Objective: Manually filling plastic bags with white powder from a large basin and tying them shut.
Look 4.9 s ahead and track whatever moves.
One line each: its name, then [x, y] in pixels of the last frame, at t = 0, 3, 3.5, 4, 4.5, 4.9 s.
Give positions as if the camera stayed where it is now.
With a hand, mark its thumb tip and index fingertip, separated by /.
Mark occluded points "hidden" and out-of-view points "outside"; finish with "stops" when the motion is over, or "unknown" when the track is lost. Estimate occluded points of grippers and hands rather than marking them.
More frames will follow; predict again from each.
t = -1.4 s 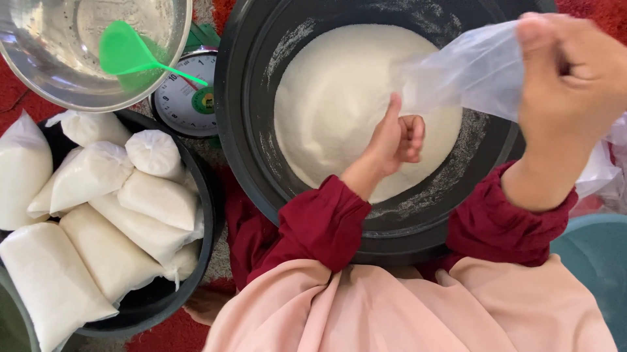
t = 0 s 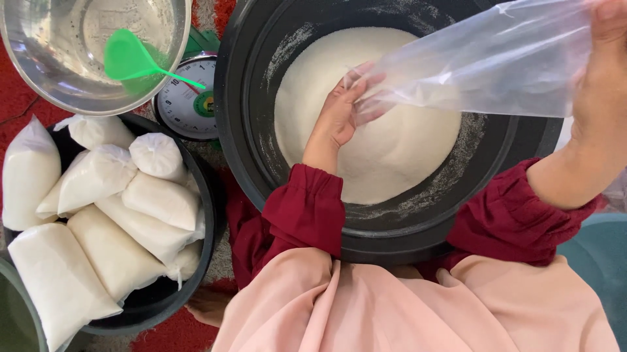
empty clear plastic bag: [485, 65] [481, 66] [491, 65] [503, 65] [492, 56] [504, 68]
left hand: [364, 80]/[367, 65] [335, 59]/[338, 45] [338, 62]/[355, 50] [355, 62]/[348, 51] [357, 85]/[349, 43] [340, 68]/[339, 61]

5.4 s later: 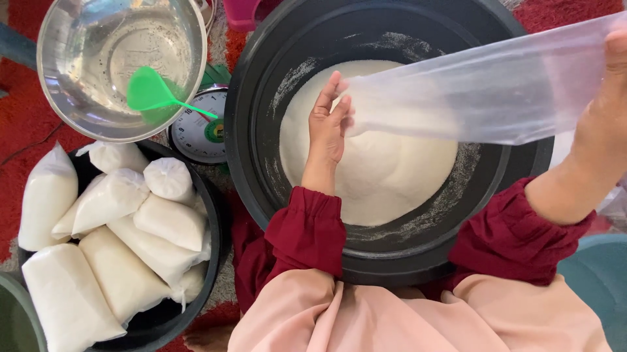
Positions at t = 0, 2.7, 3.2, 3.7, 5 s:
empty clear plastic bag: [480, 95] hidden [539, 156] stops
left hand: [349, 99]/[338, 76] [338, 96]/[335, 89] [317, 88]/[319, 85] [335, 94]/[331, 84] [356, 119]/[357, 98]

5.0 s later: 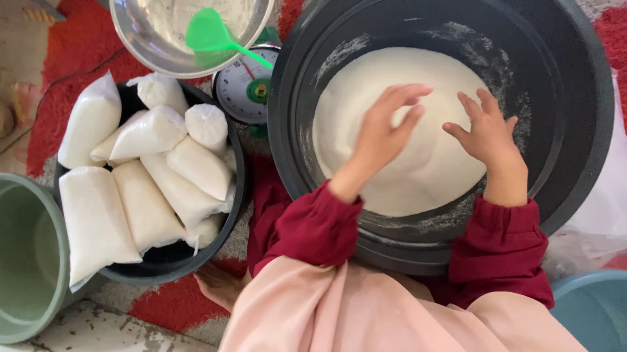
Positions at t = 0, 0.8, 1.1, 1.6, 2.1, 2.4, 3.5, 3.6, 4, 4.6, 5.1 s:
small plastic bag of white powder: [149, 132] [149, 132] [149, 132] [161, 125] [150, 128] [152, 135] [431, 112] [430, 112] [427, 117] [432, 118] [425, 120]
left hand: [420, 113]/[429, 91] [183, 136]/[172, 110] [185, 133]/[169, 103] [187, 136]/[163, 104] [159, 140]/[122, 111] [155, 152]/[101, 127] [412, 142]/[421, 93] [414, 140]/[417, 99] [415, 135]/[415, 116] [414, 103]/[408, 108] [405, 106]/[406, 106]
right hand: [446, 128]/[461, 96] [451, 133]/[461, 101] [451, 134]/[461, 102] [454, 133]/[464, 101] [453, 123]/[460, 96] [422, 129]/[418, 113] [416, 146]/[431, 92] [416, 146]/[431, 95] [413, 144]/[428, 99] [416, 137]/[429, 98] [417, 123]/[419, 115]

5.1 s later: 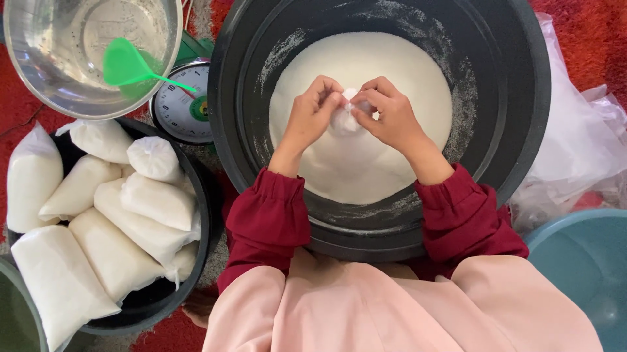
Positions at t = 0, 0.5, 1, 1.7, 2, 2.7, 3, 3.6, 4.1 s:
left hand: [337, 95]/[339, 96] [346, 114]/[337, 89] [348, 109]/[347, 104] [350, 113]/[347, 112] [349, 111]/[346, 112] [349, 114]/[346, 109] [348, 113]/[349, 111] [351, 113]/[348, 111] [347, 115]/[347, 107]

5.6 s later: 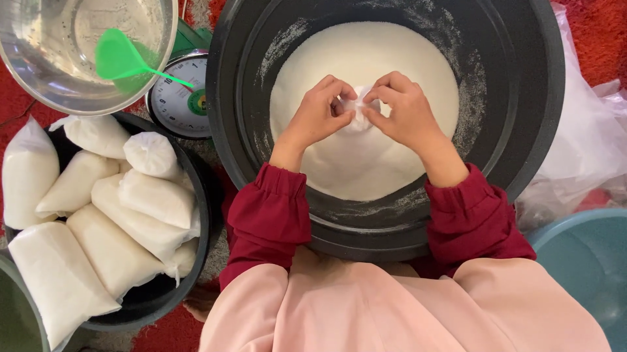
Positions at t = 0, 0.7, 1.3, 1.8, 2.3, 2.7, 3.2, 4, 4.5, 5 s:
left hand: [349, 114]/[352, 99] [348, 105]/[344, 107] [346, 108]/[346, 104] [353, 108]/[350, 106] [357, 116]/[352, 106] [348, 104]/[345, 100] [358, 110]/[355, 105] [356, 109]/[353, 100] [358, 96]/[347, 75] [352, 84]/[355, 83]
right hand: [366, 107]/[368, 103] [369, 99]/[372, 103] [370, 102]/[368, 101] [363, 102]/[367, 100] [361, 109]/[362, 103] [378, 97]/[378, 93] [364, 105]/[369, 98] [374, 97]/[379, 83] [372, 93]/[377, 91] [393, 81]/[390, 81]

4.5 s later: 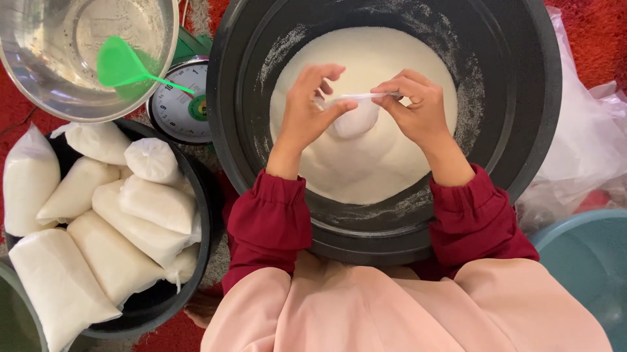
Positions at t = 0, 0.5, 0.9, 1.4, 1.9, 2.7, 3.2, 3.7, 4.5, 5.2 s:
small plastic bag of white powder: [355, 116] [359, 112] [357, 110] [360, 111] [354, 110] [363, 107] [362, 107] [357, 108] [358, 82] [394, 72]
left hand: [356, 98]/[345, 77] [349, 85]/[352, 84] [345, 84]/[344, 88] [341, 80]/[343, 89] [332, 73]/[334, 83] [342, 98]/[343, 110] [361, 110]/[357, 108] [364, 148]/[344, 69] [306, 79]/[329, 71] [332, 93]/[338, 76]
right hand: [370, 95]/[374, 93] [390, 82]/[388, 82] [356, 111]/[367, 89] [347, 136]/[363, 99] [365, 139]/[380, 133] [387, 110]/[388, 107] [388, 107]/[389, 104] [386, 108]/[390, 105] [398, 92]/[357, 108] [436, 68]/[420, 51]

